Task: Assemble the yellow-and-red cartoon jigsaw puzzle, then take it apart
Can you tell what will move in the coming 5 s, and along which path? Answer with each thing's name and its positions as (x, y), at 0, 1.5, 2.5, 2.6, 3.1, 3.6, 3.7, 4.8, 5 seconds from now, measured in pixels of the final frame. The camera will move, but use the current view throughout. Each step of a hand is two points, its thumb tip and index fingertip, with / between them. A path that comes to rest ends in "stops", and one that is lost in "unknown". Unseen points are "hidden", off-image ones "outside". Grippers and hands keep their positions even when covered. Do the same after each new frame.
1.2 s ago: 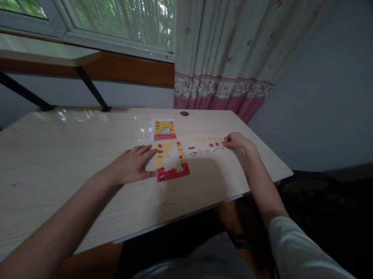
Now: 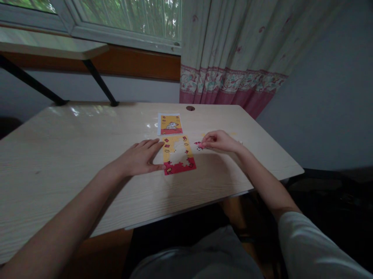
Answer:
red jigsaw piece: (200, 145) (187, 162) stops
right hand: (203, 146)/(203, 145) (188, 164)/(188, 165) (187, 163)/(187, 165) (188, 160)/(189, 163) (190, 161)/(191, 159) (191, 163)/(192, 163) (195, 155)/(196, 156) (225, 141)/(225, 140) (225, 141)/(223, 140)

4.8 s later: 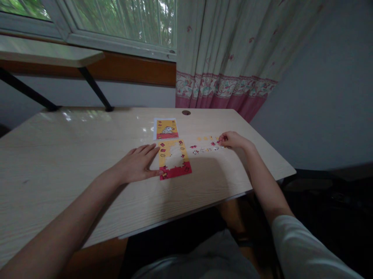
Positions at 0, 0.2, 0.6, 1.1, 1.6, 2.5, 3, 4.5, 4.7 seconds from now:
red jigsaw piece: (219, 143) (219, 142) (219, 143) (213, 137) (210, 137) hidden hidden (203, 144) (203, 144)
red jigsaw piece: (194, 146) (194, 146) (194, 146) (194, 146) (194, 146) (193, 147) (183, 156) (171, 166) (171, 166)
right hand: (220, 144)/(220, 144) (221, 144)/(219, 143) (219, 144)/(220, 144) (215, 137)/(215, 136) (211, 137)/(213, 136) (195, 148)/(195, 147) (186, 156)/(186, 155) (172, 166)/(171, 166) (173, 165)/(171, 165)

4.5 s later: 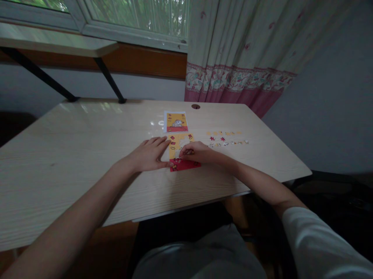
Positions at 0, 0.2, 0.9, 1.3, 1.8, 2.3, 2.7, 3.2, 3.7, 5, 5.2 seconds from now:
left hand: (174, 165)/(171, 142) (173, 165)/(170, 142) (174, 165)/(171, 141) (174, 165)/(171, 141) (174, 165)/(170, 141) (173, 165)/(170, 141) (176, 171)/(181, 155) (180, 176)/(183, 162) (176, 168)/(180, 156) (171, 164)/(177, 154) (171, 164)/(178, 154)
right hand: (181, 158)/(180, 159) (182, 157)/(181, 158) (187, 157)/(184, 158) (187, 158)/(185, 159) (205, 140)/(204, 141) (235, 136)/(233, 137) (235, 136)/(234, 137) (235, 135)/(234, 136) (230, 137)/(230, 138) (220, 142)/(218, 139) (221, 142)/(219, 139)

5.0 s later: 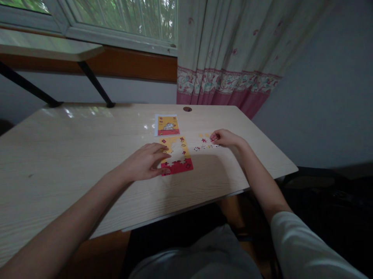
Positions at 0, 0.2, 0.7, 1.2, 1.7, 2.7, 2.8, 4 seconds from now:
red jigsaw piece: (213, 139) (212, 139) (202, 136) (181, 158) stops
left hand: (163, 168)/(169, 158) (163, 168)/(170, 158) (166, 166)/(170, 158) (170, 171)/(175, 166) stops
right hand: (213, 143)/(211, 141) (213, 143)/(212, 141) (202, 135)/(201, 132) (183, 160)/(179, 156) (185, 159)/(180, 159) (185, 160)/(182, 159) (185, 160)/(183, 158) (184, 162)/(184, 164)

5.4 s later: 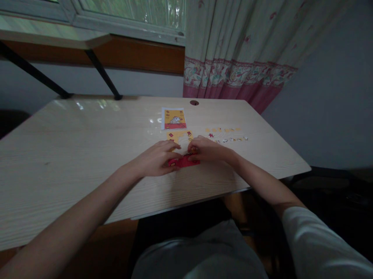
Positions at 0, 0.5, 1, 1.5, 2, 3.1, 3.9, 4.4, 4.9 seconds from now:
red jigsaw piece: (211, 136) (211, 136) (211, 136) (211, 136) (211, 136) (206, 134) (174, 149) (174, 154) (175, 156)
left hand: (178, 166)/(182, 160) (178, 167)/(182, 160) (181, 167)/(186, 158) (182, 166)/(187, 158) (167, 150)/(169, 141) (168, 152)/(171, 143) (172, 163)/(171, 144) stops
right hand: (190, 160)/(190, 154) (189, 159)/(189, 154) (192, 150)/(192, 149) (192, 152)/(193, 151) (216, 132)/(214, 134) (206, 135)/(207, 134) (176, 152)/(174, 148) (177, 157)/(175, 154) (176, 157)/(176, 154)

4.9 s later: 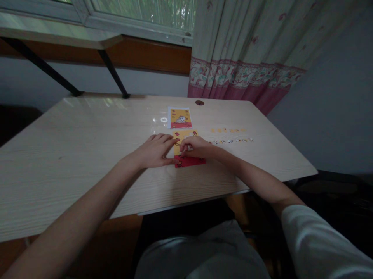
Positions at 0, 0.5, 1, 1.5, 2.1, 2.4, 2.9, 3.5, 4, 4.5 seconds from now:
red jigsaw piece: (181, 154) (183, 155) (182, 155) (183, 155) (185, 154) (191, 142) (205, 135) stops
left hand: (178, 162)/(178, 142) (178, 161)/(178, 141) (178, 157)/(177, 142) (178, 155)/(178, 142) (181, 161)/(178, 142) (181, 161)/(179, 142) (181, 161)/(178, 142) (186, 171)/(193, 159) (187, 172)/(191, 161) (187, 172)/(190, 161)
right hand: (182, 156)/(181, 153) (185, 154)/(185, 153) (183, 157)/(183, 154) (183, 156)/(184, 155) (186, 157)/(187, 157) (192, 142)/(194, 140) (206, 135)/(207, 135) (196, 158)/(195, 155) stops

